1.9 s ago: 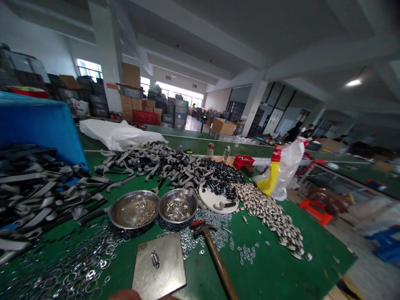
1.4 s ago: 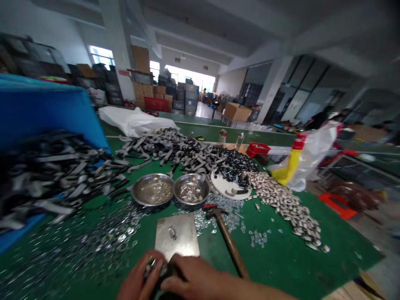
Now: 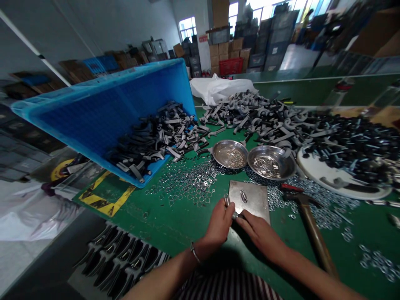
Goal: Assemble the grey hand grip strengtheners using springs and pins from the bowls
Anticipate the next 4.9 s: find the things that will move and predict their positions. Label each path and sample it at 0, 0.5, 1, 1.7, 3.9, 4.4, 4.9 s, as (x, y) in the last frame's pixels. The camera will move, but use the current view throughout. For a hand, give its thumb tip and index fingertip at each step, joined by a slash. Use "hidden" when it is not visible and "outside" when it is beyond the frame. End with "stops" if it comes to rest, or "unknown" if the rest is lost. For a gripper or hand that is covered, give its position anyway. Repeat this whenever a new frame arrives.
wooden-handled claw hammer: (313, 230) (313, 230) (313, 230) (323, 223) hidden (306, 227) (306, 227)
grey and black grip handle: (236, 217) (240, 207) (248, 200) (248, 200) hidden (247, 193) (252, 246)
grey hooked grip handle: hidden hidden hidden hidden hidden (186, 142) (194, 197)
metal spring: (243, 197) (243, 197) (243, 197) (243, 197) hidden (264, 195) (259, 221)
left hand: (233, 204)/(232, 210) (242, 201)/(241, 201) (266, 165)/(267, 167) (265, 171)/(262, 173) (217, 132)/(219, 132) (188, 148)/(189, 142) (191, 183)/(199, 181)
right hand: (238, 221)/(240, 231) (252, 199)/(248, 196) (292, 211)/(285, 204) (328, 246)/(320, 231) unknown

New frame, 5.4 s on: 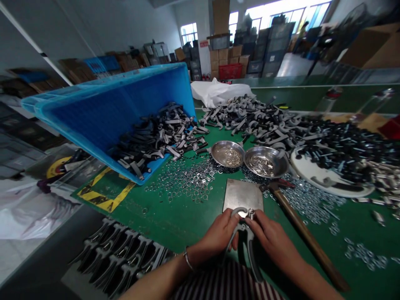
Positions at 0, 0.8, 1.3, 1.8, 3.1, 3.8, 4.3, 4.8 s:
grey and black grip handle: (251, 248) (254, 251) (240, 211) hidden (243, 208) (247, 208) (247, 212) (245, 214)
grey hooked grip handle: (233, 229) (242, 226) (245, 193) (245, 191) (246, 190) (249, 195) (241, 195) (227, 196)
metal spring: (251, 214) (258, 226) hidden hidden (250, 193) (249, 198) (250, 199) hidden
left hand: (240, 214)/(241, 223) (254, 245)/(242, 224) (251, 191)/(243, 188) (255, 160)/(258, 164) (243, 190)/(241, 192) (247, 207)/(247, 199) (252, 206)/(250, 190) (253, 201)/(251, 194)
right hand: (246, 219)/(250, 225) (249, 228)/(242, 230) (265, 172)/(265, 170) (260, 166)/(262, 162) (256, 186)/(257, 191) (262, 189)/(259, 191) (270, 204)/(266, 201) (262, 197)/(261, 200)

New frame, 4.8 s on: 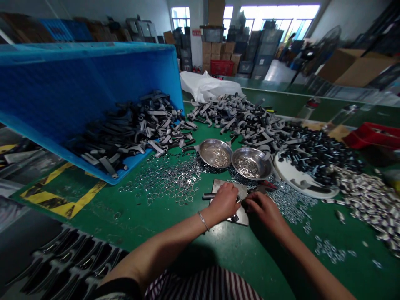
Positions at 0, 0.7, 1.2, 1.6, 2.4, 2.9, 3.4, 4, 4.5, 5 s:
wooden-handled claw hammer: (260, 192) (275, 214) (273, 211) (273, 213) (272, 232) stops
red-handled hand tool: (267, 185) (267, 185) (267, 185) (268, 185) (268, 184) (258, 184) (242, 184) (239, 177) (273, 188) hidden
grey and black grip handle: (231, 217) (232, 217) (233, 217) (232, 212) (223, 212) (217, 212) (217, 215) (218, 214) (219, 210) (219, 210)
grey hooked grip handle: (214, 197) (212, 198) (211, 198) (230, 198) (228, 210) (233, 210) (234, 213) (234, 211) stops
metal spring: hidden hidden hidden (236, 202) (229, 195) (225, 190) stops
left hand: (240, 203)/(238, 196) (238, 203)/(237, 196) (239, 203)/(237, 196) (230, 214)/(226, 195) (226, 203)/(224, 191) (226, 205)/(224, 196) (226, 205)/(223, 196) (226, 204)/(223, 196) (217, 170)/(218, 168) (219, 156)/(218, 158)
right hand: (249, 200)/(248, 202) (256, 203)/(258, 203) (265, 216)/(266, 216) (265, 217)/(263, 218) (273, 187)/(271, 187) (256, 180)/(254, 183) (237, 183)/(239, 187) (237, 172)/(234, 183) (267, 183)/(265, 181) (223, 158)/(223, 160)

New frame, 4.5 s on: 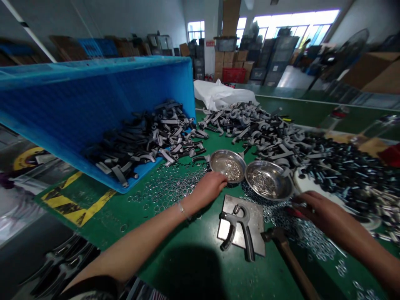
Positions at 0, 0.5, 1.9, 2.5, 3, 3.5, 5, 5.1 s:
wooden-handled claw hammer: (290, 260) (290, 260) (290, 260) (290, 260) (290, 260) (288, 259) (286, 238) (286, 238)
grey hooked grip handle: (246, 233) (246, 233) (244, 241) (246, 242) (248, 245) (249, 241) (247, 232) (248, 232)
metal spring: (236, 209) (236, 209) (242, 211) (243, 213) (243, 214) (242, 214) (233, 209) (233, 209)
left hand: (229, 186)/(230, 184) (231, 169)/(230, 171) (243, 220)/(239, 219) (246, 223)/(240, 220) (244, 225)/(242, 223) (236, 235)/(247, 227) (236, 224)/(237, 220) (235, 226)/(238, 220)
right hand: (287, 206)/(285, 203) (235, 171)/(235, 173) (256, 237)/(241, 223) (260, 242)/(244, 224) (259, 244)/(243, 227) (298, 279)/(290, 255) (250, 226)/(241, 220) (248, 222)/(241, 219)

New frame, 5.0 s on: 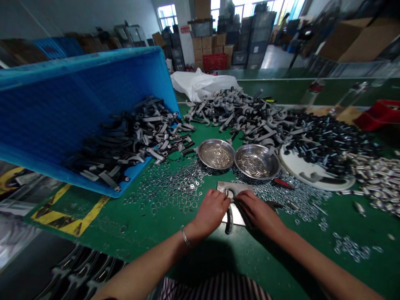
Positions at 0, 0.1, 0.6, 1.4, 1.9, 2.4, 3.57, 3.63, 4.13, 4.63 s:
left hand: (229, 206)/(230, 202) (228, 207)/(231, 201) (223, 208)/(231, 200) (223, 206)/(225, 199) (223, 205)/(224, 199) (224, 205)/(224, 200) (220, 159)/(222, 160) (220, 159)/(221, 160) (224, 173)/(225, 176) (228, 183)/(228, 186)
right hand: (242, 205)/(233, 201) (239, 202)/(233, 200) (233, 198)/(233, 200) (236, 196)/(236, 199) (238, 204)/(232, 203) (246, 212)/(230, 201) unknown

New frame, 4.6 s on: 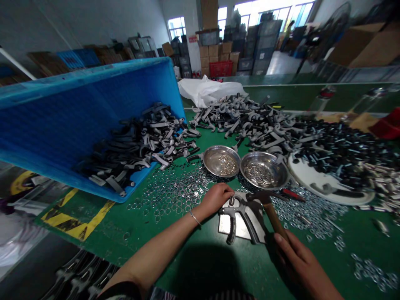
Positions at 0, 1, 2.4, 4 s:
wooden-handled claw hammer: (276, 225) (272, 199) (276, 241) (260, 223)
grey and black grip handle: (232, 225) (232, 225) (142, 218) (142, 218)
grey hooked grip handle: (248, 221) (248, 221) (155, 206) (155, 206)
metal spring: (232, 201) (231, 201) (139, 201) (139, 201)
left hand: (233, 192)/(233, 195) (227, 212)/(224, 208) (201, 194)/(204, 194) (236, 231)/(235, 225)
right hand: (276, 236)/(272, 239) (272, 213)/(274, 217) (277, 256)/(278, 259) (245, 233)/(243, 227)

